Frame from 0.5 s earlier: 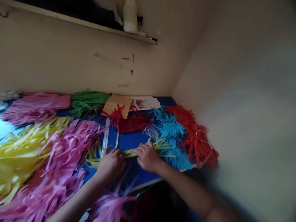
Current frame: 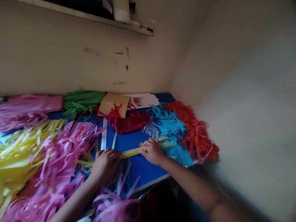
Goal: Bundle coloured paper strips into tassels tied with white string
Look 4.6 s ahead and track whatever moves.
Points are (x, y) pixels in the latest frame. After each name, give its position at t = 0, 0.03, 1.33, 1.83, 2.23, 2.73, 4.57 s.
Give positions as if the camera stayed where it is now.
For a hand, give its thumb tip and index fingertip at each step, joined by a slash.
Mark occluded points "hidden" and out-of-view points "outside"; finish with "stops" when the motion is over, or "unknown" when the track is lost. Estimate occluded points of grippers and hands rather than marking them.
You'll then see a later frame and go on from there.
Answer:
yellow fringed paper tassel: (131, 153) (131, 153) (129, 151) (130, 151) (131, 151) (128, 151) (114, 189)
left hand: (122, 155)/(121, 158) (122, 154)/(121, 158) (124, 152)/(125, 156) (121, 154)/(120, 155) (119, 153)/(123, 154) (121, 152)/(126, 155) (99, 187)/(112, 183)
right hand: (139, 152)/(141, 152) (139, 151)/(141, 152) (131, 152)/(133, 150) (138, 147)/(141, 148) (136, 147)/(138, 145) (130, 150)/(130, 149) (116, 211)/(116, 216)

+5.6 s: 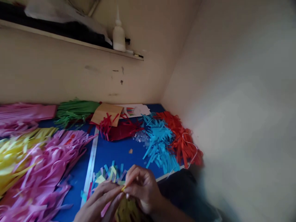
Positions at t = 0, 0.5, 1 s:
right hand: (122, 193)/(128, 187) (138, 149)/(136, 148) (136, 151)/(135, 151)

